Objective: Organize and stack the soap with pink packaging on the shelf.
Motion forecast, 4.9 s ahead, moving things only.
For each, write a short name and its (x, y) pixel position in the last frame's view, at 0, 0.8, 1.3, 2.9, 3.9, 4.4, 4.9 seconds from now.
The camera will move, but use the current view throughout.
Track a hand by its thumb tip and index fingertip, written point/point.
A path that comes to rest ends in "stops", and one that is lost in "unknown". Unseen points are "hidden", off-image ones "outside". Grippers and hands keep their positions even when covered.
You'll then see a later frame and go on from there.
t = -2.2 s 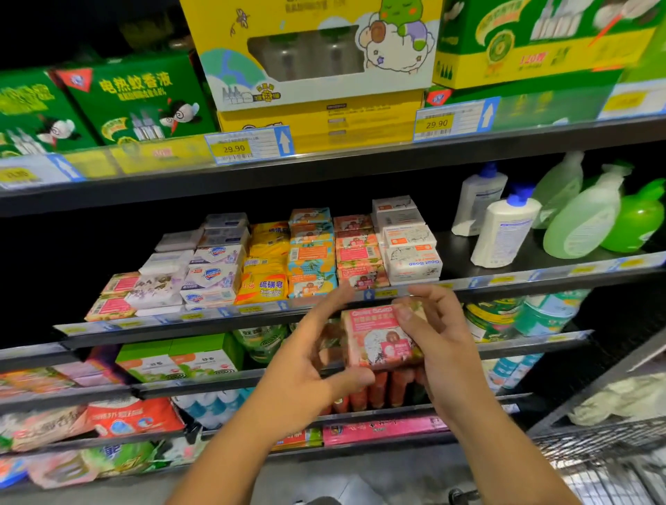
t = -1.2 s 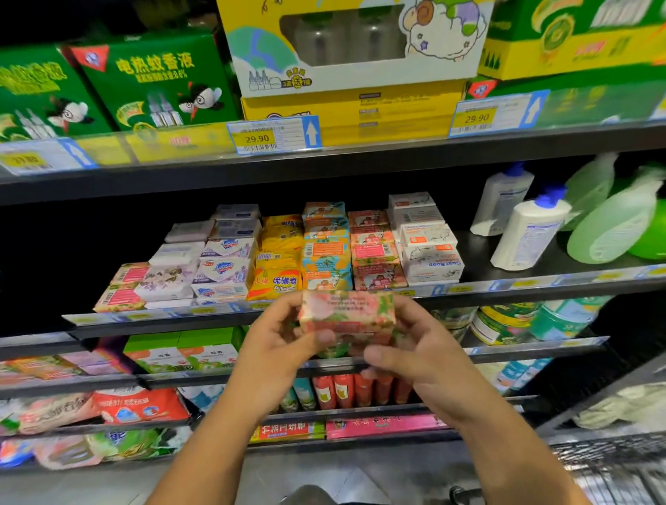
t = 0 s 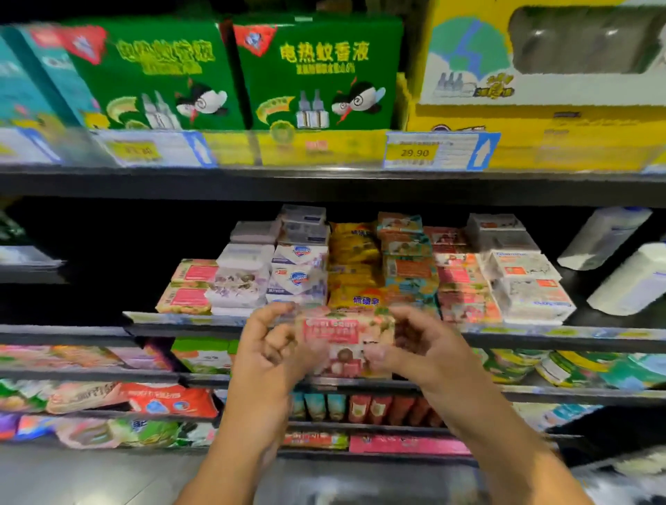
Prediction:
pink floral soap box: (344, 342) (186, 286) (198, 280) (204, 251) stops
left hand: (344, 347)/(303, 312) (163, 282)/(153, 279) (190, 291)/(189, 250) (237, 265)/(244, 259) unknown
right hand: (362, 351)/(374, 332) (182, 264)/(176, 275) (200, 259)/(198, 247) (299, 274)/(301, 246) (467, 251)/(440, 225) (462, 254)/(441, 224) (455, 249)/(449, 229)

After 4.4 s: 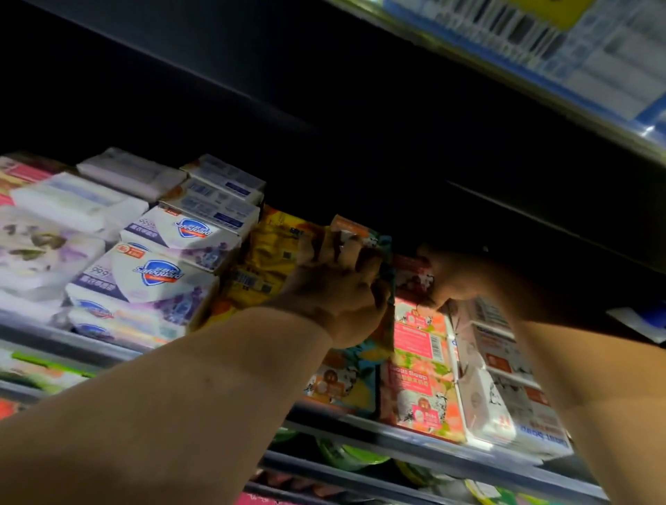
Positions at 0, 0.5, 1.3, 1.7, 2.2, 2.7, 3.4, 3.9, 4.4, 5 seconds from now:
pink floral soap box: (413, 277) (422, 279) outside hidden hidden hidden hidden hidden hidden hidden
right hand: (426, 309)/(412, 260) (421, 300)/(421, 270) (598, 452)/(580, 432) unknown

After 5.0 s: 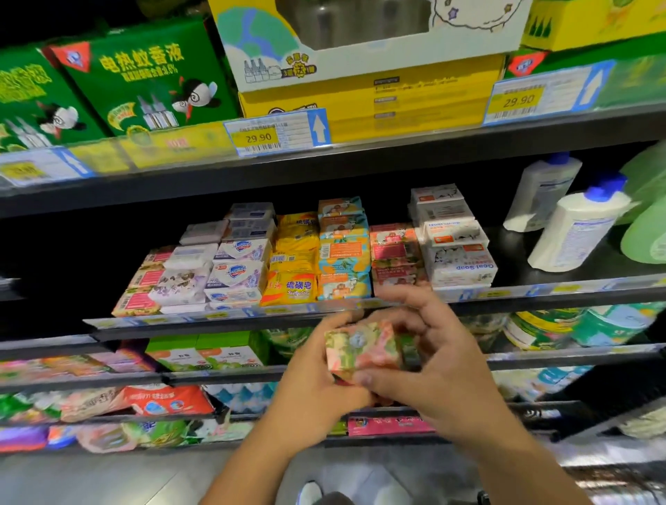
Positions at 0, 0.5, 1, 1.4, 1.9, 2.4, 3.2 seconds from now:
pink floral soap box: (363, 350) (332, 343) (211, 293) (134, 294) (143, 239) (175, 231) (168, 238)
left hand: (380, 399)/(365, 318) (308, 328)/(315, 342) (198, 313)/(199, 285) (145, 325)/(136, 269) (140, 255)/(123, 227) (173, 242)/(172, 220) (165, 265)/(171, 244)
right hand: (353, 387)/(377, 296) (347, 310)/(351, 344) (241, 267)/(228, 276) (136, 291)/(126, 263) (150, 266)/(178, 250) (159, 271)/(156, 244) (151, 270)/(156, 244)

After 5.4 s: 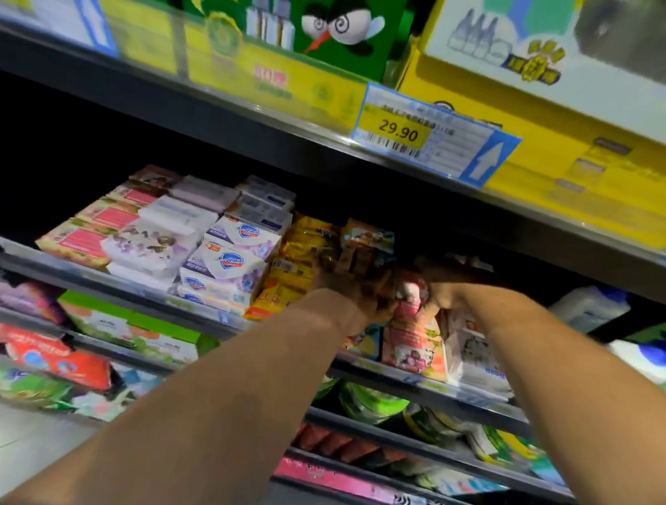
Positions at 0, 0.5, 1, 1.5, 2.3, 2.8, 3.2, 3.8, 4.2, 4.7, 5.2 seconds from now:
pink floral soap box: hidden (419, 282) (463, 323) (531, 468) outside outside outside outside outside (486, 498) (505, 439)

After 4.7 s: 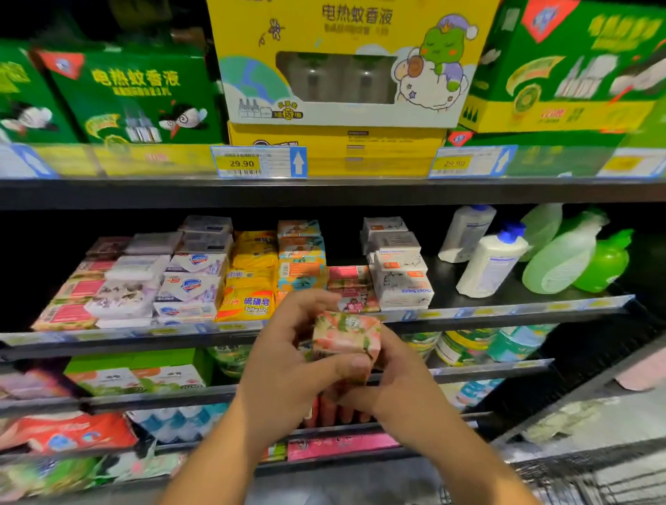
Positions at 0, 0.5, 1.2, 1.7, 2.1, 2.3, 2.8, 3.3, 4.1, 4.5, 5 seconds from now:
pink floral soap box: (347, 338) (338, 302) (184, 325) (60, 299) (52, 278) (62, 260) (101, 251) (95, 252) stops
left hand: (367, 375)/(344, 309) (344, 350)/(318, 287) (175, 285)/(184, 296) (75, 312)/(85, 276) (57, 301)/(49, 275) (66, 272)/(56, 251) (99, 262)/(104, 243) (103, 273)/(114, 259) (313, 261)/(311, 241) (320, 271)/(316, 241) (326, 283)/(318, 244)
right hand: (330, 400)/(331, 338) (324, 340)/(348, 275) (201, 304)/(205, 316) (86, 291)/(85, 277) (111, 281)/(116, 262) (114, 283)/(138, 262) (107, 279)/(130, 257) (135, 281)/(140, 262) (358, 295)/(345, 261) (367, 280)/(348, 265) (358, 306)/(347, 258)

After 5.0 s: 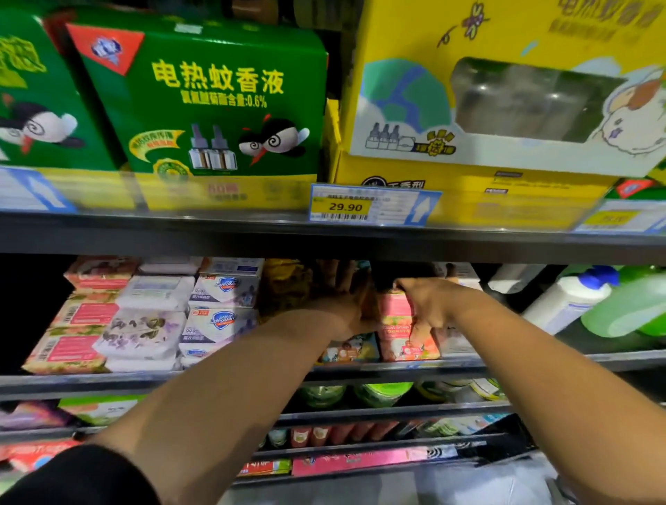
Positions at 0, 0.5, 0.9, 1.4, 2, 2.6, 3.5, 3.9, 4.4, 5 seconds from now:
pink floral soap box: (396, 308) (399, 300) (413, 311) (435, 360) (391, 376) (336, 389) (337, 366) (332, 356) (437, 409) (441, 372)
left hand: (380, 322)/(366, 271) (376, 323)/(366, 266) (378, 322)/(368, 264) (418, 378)/(433, 324) (378, 415)/(395, 350) (326, 418)/(335, 349) (315, 422)/(323, 332) (322, 370)/(310, 327) (443, 436)/(393, 342) (447, 397)/(397, 339)
right hand: (416, 351)/(396, 287) (409, 320)/(404, 289) (408, 321)/(426, 296) (463, 339)/(448, 319) (424, 363)/(412, 340) (367, 379)/(350, 347) (360, 336)/(358, 327) (347, 390)/(352, 342) (420, 454)/(442, 366) (475, 398)/(468, 341)

